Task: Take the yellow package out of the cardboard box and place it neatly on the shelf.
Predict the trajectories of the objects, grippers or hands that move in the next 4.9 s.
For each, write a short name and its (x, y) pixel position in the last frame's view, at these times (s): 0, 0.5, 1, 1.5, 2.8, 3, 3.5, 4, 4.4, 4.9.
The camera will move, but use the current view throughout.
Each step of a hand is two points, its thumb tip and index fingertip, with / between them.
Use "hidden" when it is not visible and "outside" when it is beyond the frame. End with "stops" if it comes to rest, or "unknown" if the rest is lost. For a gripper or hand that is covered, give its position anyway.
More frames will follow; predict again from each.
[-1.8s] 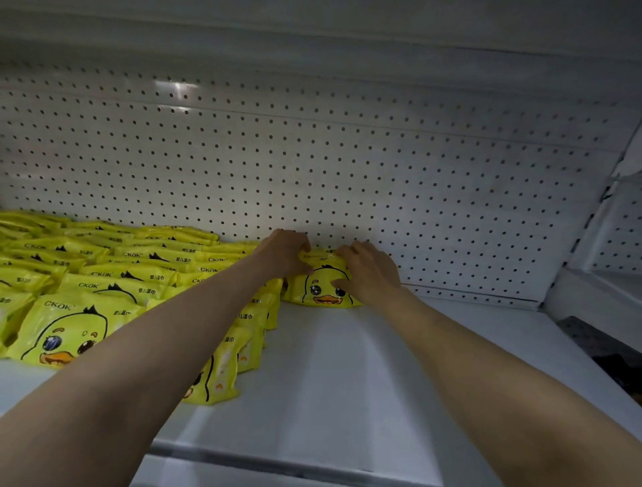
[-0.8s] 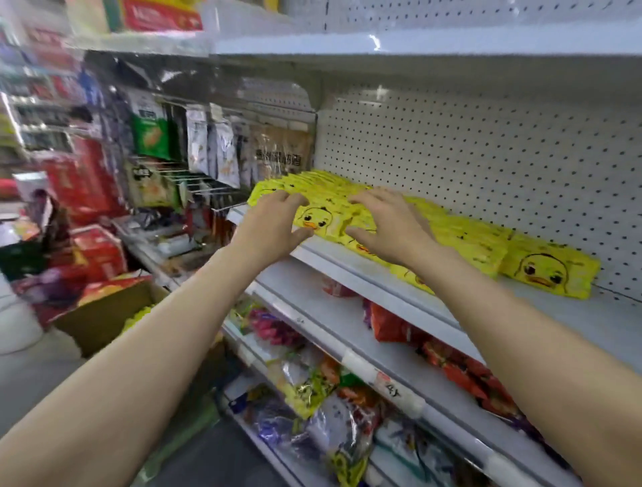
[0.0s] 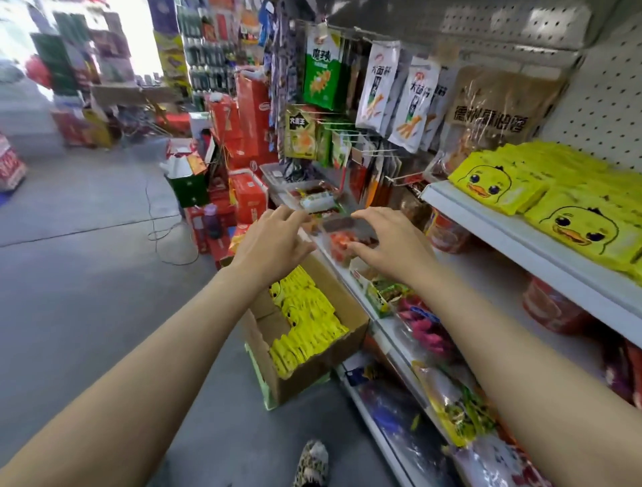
yellow duck wipes pack: hidden hidden (275, 272) (278, 286) (338, 279) (395, 292) outside outside outside outside
yellow duck wipes pack: hidden hidden (290, 294) (292, 306) (375, 278) (451, 293) outside outside hidden hidden
left hand: (314, 245)/(308, 220) (286, 246)/(282, 234) (274, 276)/(272, 270) (272, 285)/(279, 274) (334, 283)/(332, 279) (390, 296)/(390, 290) outside outside outside outside
right hand: (350, 240)/(355, 212) (310, 254)/(314, 242) (292, 296)/(298, 293) (291, 311)/(300, 307) (366, 290)/(382, 287) (441, 316)/(480, 289) outside outside unknown

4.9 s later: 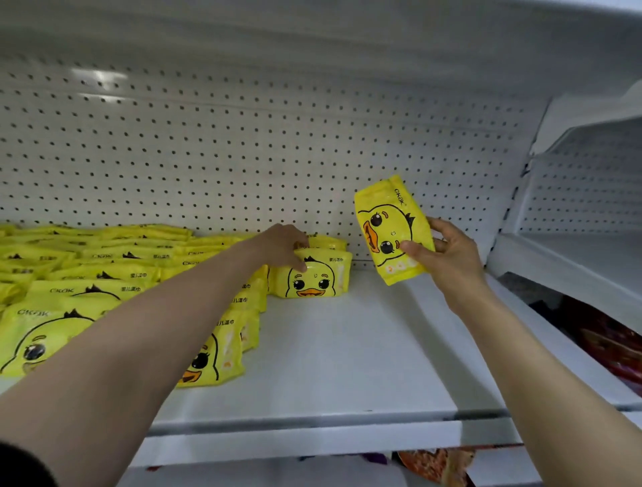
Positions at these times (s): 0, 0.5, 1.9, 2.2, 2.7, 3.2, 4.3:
yellow duck wipes pack: (394, 230) (382, 243) (310, 286) (325, 284) stops
left hand: (308, 270)/(306, 250) (303, 261)/(301, 240) (265, 275)/(257, 259) (255, 275)/(245, 245) (30, 335)/(10, 287) unknown
right hand: (401, 245)/(414, 220) (396, 256)/(402, 229) (317, 288)/(313, 251) (312, 266)/(308, 232) (119, 304)/(123, 244) unknown

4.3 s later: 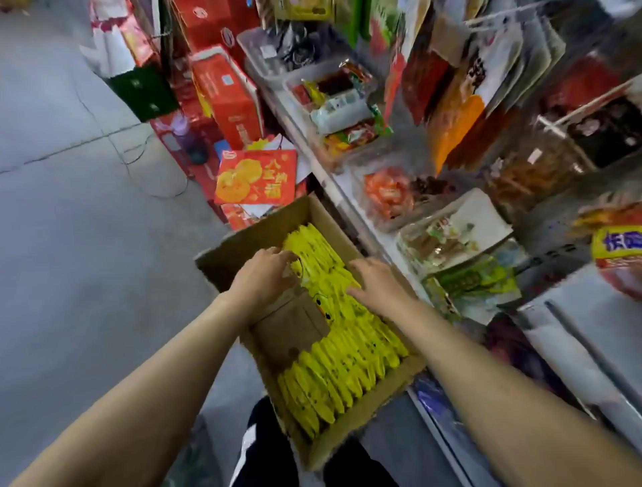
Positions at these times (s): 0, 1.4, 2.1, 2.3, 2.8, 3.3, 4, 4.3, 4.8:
yellow duck wipes pack: hidden (296, 278) (297, 293) (339, 326) outside hidden hidden hidden hidden
yellow duck wipes pack: hidden (323, 298) (354, 323) (416, 390) hidden hidden hidden hidden hidden
left hand: (298, 280)/(294, 255) (283, 274)/(285, 263) (300, 290)/(287, 279) (339, 329)/(322, 314) unknown
right hand: (348, 291)/(353, 267) (327, 295)/(332, 298) (360, 315)/(367, 301) (415, 385)/(448, 356) unknown

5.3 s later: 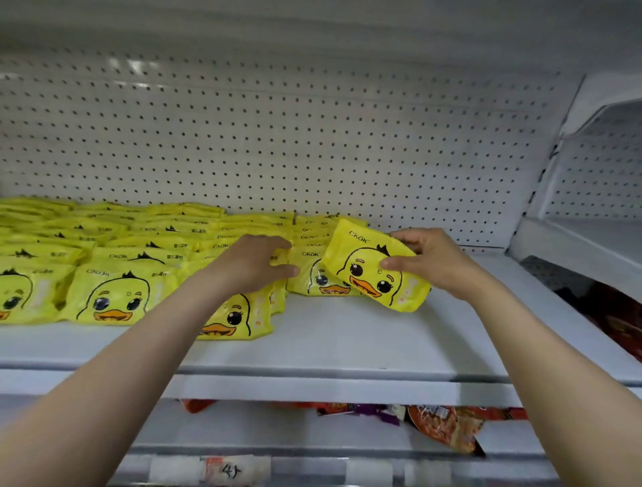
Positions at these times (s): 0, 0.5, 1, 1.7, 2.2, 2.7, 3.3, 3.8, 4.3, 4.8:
yellow duck wipes pack: (376, 266) (344, 283) (335, 281) stops
left hand: (298, 267)/(292, 241) (279, 281)/(270, 252) (278, 280)/(268, 255) (228, 277)/(216, 230) outside unknown
right hand: (382, 266)/(377, 247) (344, 281)/(333, 251) (333, 274)/(322, 243) (297, 261)/(286, 232) outside outside outside outside outside outside

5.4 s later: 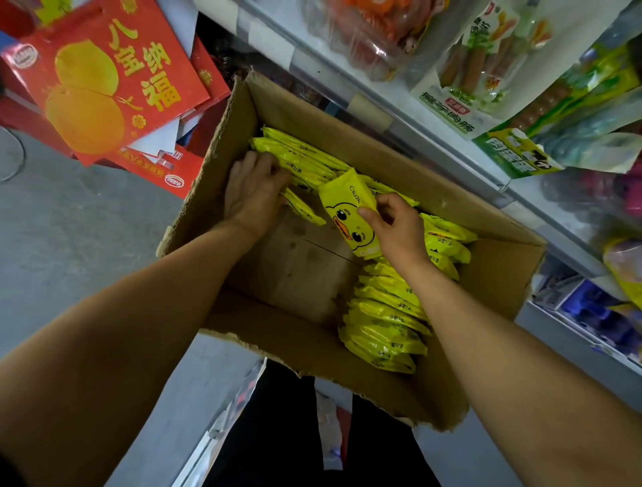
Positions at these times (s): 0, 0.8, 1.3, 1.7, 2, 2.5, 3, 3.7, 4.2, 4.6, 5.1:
yellow duck wipes pack: (300, 206) (356, 286) outside hidden hidden hidden hidden hidden hidden hidden hidden
yellow duck wipes pack: (352, 213) (463, 291) outside hidden hidden hidden hidden hidden hidden hidden hidden
left hand: (282, 201)/(284, 184) (340, 257)/(322, 258) outside unknown
right hand: (357, 210)/(369, 208) (502, 260)/(487, 286) unknown

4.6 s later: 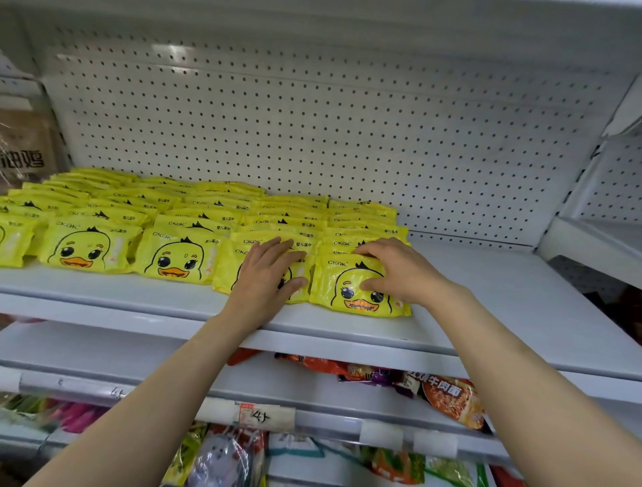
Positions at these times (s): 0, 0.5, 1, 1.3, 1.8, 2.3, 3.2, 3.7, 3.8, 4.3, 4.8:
yellow duck wipes pack: (361, 285) (363, 288) (358, 302) (358, 302) hidden hidden hidden hidden hidden hidden hidden
left hand: (305, 278)/(300, 256) (303, 280)/(295, 254) (200, 278)/(195, 231) outside outside outside outside outside outside outside outside
right hand: (359, 284)/(353, 247) (361, 285)/(355, 245) (269, 249)/(271, 212) (71, 285)/(79, 233) outside outside outside outside outside outside outside

